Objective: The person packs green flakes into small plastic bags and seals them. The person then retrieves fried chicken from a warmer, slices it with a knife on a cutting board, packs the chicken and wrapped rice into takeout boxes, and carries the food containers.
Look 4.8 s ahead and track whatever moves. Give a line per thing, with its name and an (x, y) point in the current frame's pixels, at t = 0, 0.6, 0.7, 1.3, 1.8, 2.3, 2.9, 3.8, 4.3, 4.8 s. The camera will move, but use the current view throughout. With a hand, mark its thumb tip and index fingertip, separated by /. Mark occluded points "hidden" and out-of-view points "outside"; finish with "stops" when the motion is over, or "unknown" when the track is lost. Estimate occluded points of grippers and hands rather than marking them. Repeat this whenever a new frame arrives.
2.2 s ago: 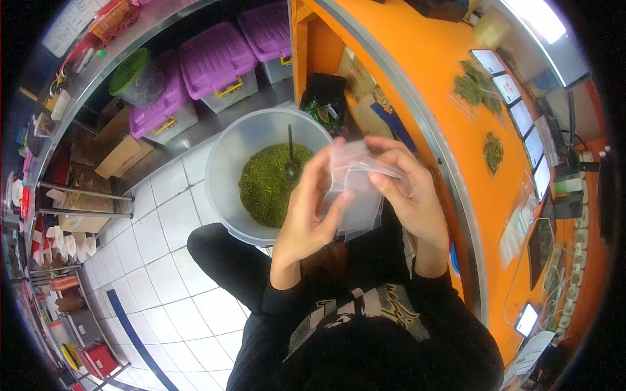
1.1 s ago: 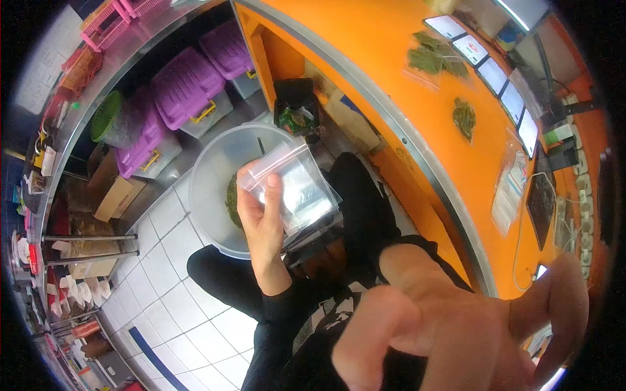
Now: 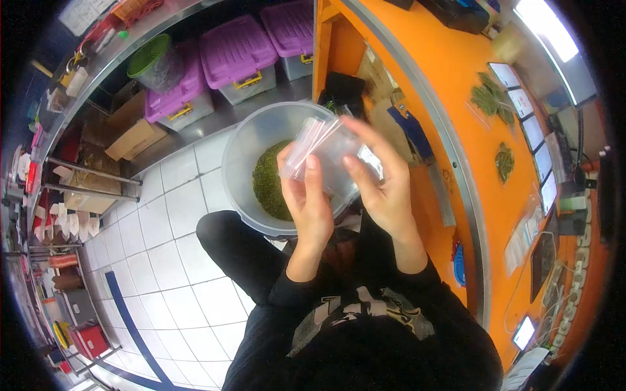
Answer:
stack of small clear zip bags: (328, 158) (354, 182) (353, 177) (349, 160) (361, 160) hidden hidden hidden hidden hidden
small clear zip bag: hidden hidden hidden hidden hidden (242, 137) (238, 146) (230, 141) (218, 132) (280, 143)
left hand: (307, 156)/(301, 140) (340, 181)/(336, 163) (338, 179)/(335, 161) (351, 171)/(342, 154) (342, 175)/(344, 155) (230, 157)/(227, 143) (223, 155)/(225, 151) (225, 155)/(224, 156) (216, 153)/(217, 148) (277, 158)/(274, 153)
right hand: (348, 159)/(353, 117) (363, 173)/(368, 139) (363, 173)/(362, 139) (341, 156)/(355, 126) (350, 156)/(362, 118) unknown

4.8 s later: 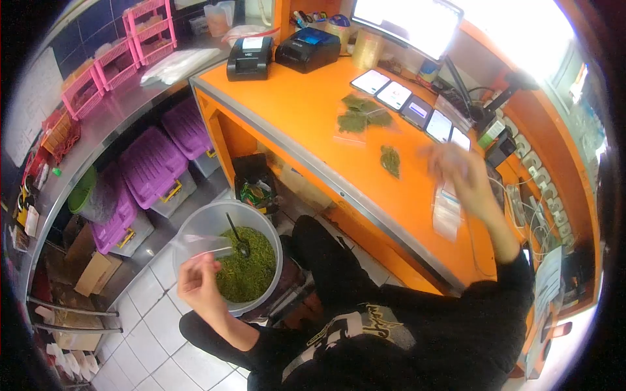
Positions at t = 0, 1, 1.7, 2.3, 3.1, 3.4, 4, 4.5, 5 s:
stack of small clear zip bags: hidden (328, 266) (324, 251) (320, 261) (246, 254) (204, 226) hidden hidden (217, 187)
black spoon: (238, 239) (238, 239) (238, 239) (238, 239) (238, 239) (238, 239) (213, 242) (216, 256) (204, 210)
small clear zip bag: (203, 246) (300, 266) (296, 241) (297, 264) (232, 264) (163, 286) (155, 299) (157, 302) (198, 269)
left hand: (206, 257)/(203, 255) (308, 274)/(301, 270) (293, 254)/(288, 256) (308, 268)/(295, 246) (249, 273)/(223, 246) (175, 285)/(154, 277) (153, 303)/(149, 302) (154, 300)/(152, 305) (206, 263)/(172, 258)
right hand: (439, 160)/(428, 160) (312, 276)/(308, 265) (316, 248)/(314, 239) (309, 266)/(299, 253) (242, 267)/(233, 255) (205, 236)/(203, 234) (212, 229)/(214, 228) (220, 244)/(216, 246) (213, 193)/(209, 193)

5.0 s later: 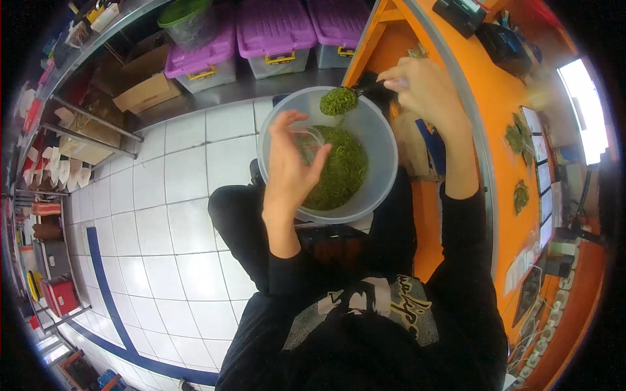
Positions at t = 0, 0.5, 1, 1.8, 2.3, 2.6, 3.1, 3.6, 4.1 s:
stack of small clear zip bags: (399, 85) (390, 111) (378, 141) (383, 143) (398, 158) (502, 177) (370, 168) (375, 161) (377, 149)
black spoon: (358, 93) (354, 103) (359, 161) (359, 161) (359, 161) (359, 161) hidden hidden hidden
small clear zip bag: (307, 145) (309, 137) (334, 145) (339, 145) (340, 169) (525, 99) (504, 108) stops
small clear zip bag: hidden hidden hidden hidden hidden hidden hidden (334, 150) (347, 136)
left hand: (324, 146)/(294, 113) (333, 138)/(294, 109) (334, 143)/(303, 114) (341, 139)/(306, 123) (355, 154)/(330, 128) (350, 142)/(319, 99) (354, 162)/(350, 143) (313, 138)/(309, 132) (345, 143)/(338, 134)
right hand: (391, 86)/(383, 83) (391, 115)/(379, 95) (360, 141)/(356, 131) (358, 139)/(364, 126) (380, 163)/(387, 155) (517, 156)/(517, 134) (352, 173)/(359, 145) (360, 155)/(360, 136) (344, 148)/(363, 136)

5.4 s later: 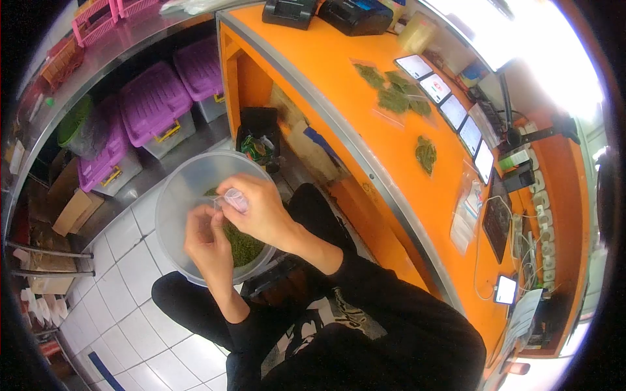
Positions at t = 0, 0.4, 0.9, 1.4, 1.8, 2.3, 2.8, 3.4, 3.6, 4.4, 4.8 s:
stack of small clear zip bags: (236, 200) (219, 214) (233, 219) hidden hidden hidden hidden (188, 182) (211, 181) (223, 201) (225, 207)
black spoon: hidden hidden hidden (231, 214) (223, 212) (221, 199) (220, 183) (189, 195) (189, 176) (215, 237) (215, 237)
small clear zip bag: (214, 200) (208, 216) (225, 228) (149, 239) (151, 246) (160, 242) (171, 236) (202, 213) (196, 213) (214, 202) (216, 207)
left hand: (218, 213)/(214, 212) (214, 228)/(197, 210) (234, 238)/(220, 207) (141, 245)/(130, 237) (132, 253)/(128, 250) (140, 250)/(131, 245) (155, 240)/(150, 245) (204, 219)/(161, 209) (195, 217)/(156, 210) (183, 217)/(161, 211) (183, 219)/(161, 225)
right hand: (225, 206)/(224, 195) (228, 221)/(220, 219) (232, 232)/(222, 221) (236, 211)/(234, 206) (231, 206)/(230, 206) (223, 219)/(224, 219) (225, 177)/(218, 179) (195, 188)/(187, 186) (208, 179)/(196, 173) (200, 201)/(199, 199) (204, 205)/(203, 206)

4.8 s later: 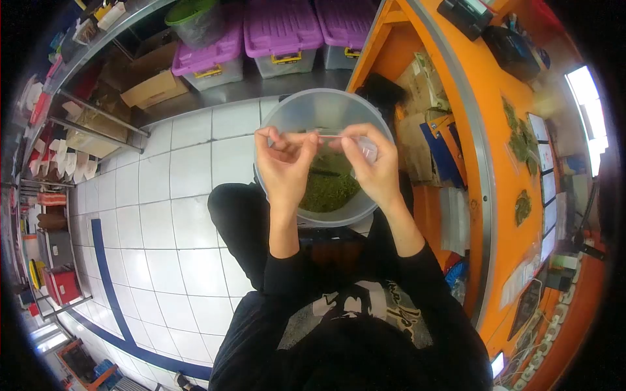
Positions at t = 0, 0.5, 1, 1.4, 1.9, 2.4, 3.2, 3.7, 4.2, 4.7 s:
stack of small clear zip bags: (366, 150) (368, 150) (386, 170) (485, 183) (362, 169) (388, 192) (371, 216) (329, 160) (310, 130) hidden
black spoon: (321, 172) (321, 172) (321, 172) (321, 172) (321, 172) (321, 172) (321, 172) (321, 172) (321, 172) (299, 168)
small clear zip bag: (330, 146) (336, 152) (333, 171) (531, 118) (522, 138) (522, 138) (522, 138) hidden hidden hidden
small clear zip bag: hidden hidden hidden hidden hidden (342, 166) (328, 215) (300, 162) (272, 158) (232, 196)
left hand: (313, 138)/(283, 131) (333, 144)/(296, 127) (336, 157)/(308, 129) (320, 138)/(304, 112) (343, 163)/(343, 152) (323, 172)/(313, 167) (332, 226)/(328, 224) (298, 176)/(286, 145) (278, 164)/(268, 137) (224, 173)/(220, 168)
right hand: (347, 137)/(343, 137) (345, 143)/(346, 141) (366, 162)/(368, 161) (512, 159)/(503, 138) (344, 175)/(355, 140) (360, 183)/(373, 173) (347, 221)/(352, 209) (324, 173)/(316, 175) (291, 149)/(293, 140) (314, 164)/(311, 164)

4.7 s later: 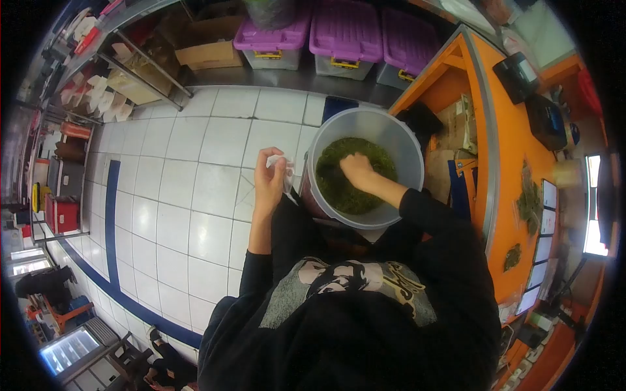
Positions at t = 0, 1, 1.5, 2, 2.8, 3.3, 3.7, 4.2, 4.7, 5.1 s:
stack of small clear zip bags: hidden hidden hidden hidden (418, 130) (502, 67) (517, 41) (528, 43) (560, 220) hidden
black spoon: (338, 170) (370, 151) (403, 135) (401, 138) (427, 105) (449, 75) stops
small clear zip bag: (285, 180) (292, 179) (353, 157) (357, 152) (373, 148) (416, 92) (429, 63) (415, 91) (516, 178) (512, 205)
left hand: (284, 159)/(280, 153) (283, 161)/(288, 165) (370, 167)/(358, 137) (377, 157)/(358, 128) (379, 128)/(375, 105) (418, 21)/(384, 0) outside (452, 16)/outside unknown
right hand: (352, 171)/(350, 170) (376, 151)/(375, 146) (415, 134)/(415, 128) (419, 146)/(413, 134) (401, 126)/(401, 120) (471, 50)/(477, 40) (483, 18)/(494, 14) (497, 19)/(512, 15) (552, 198)/(554, 203) (546, 176)/(539, 177)

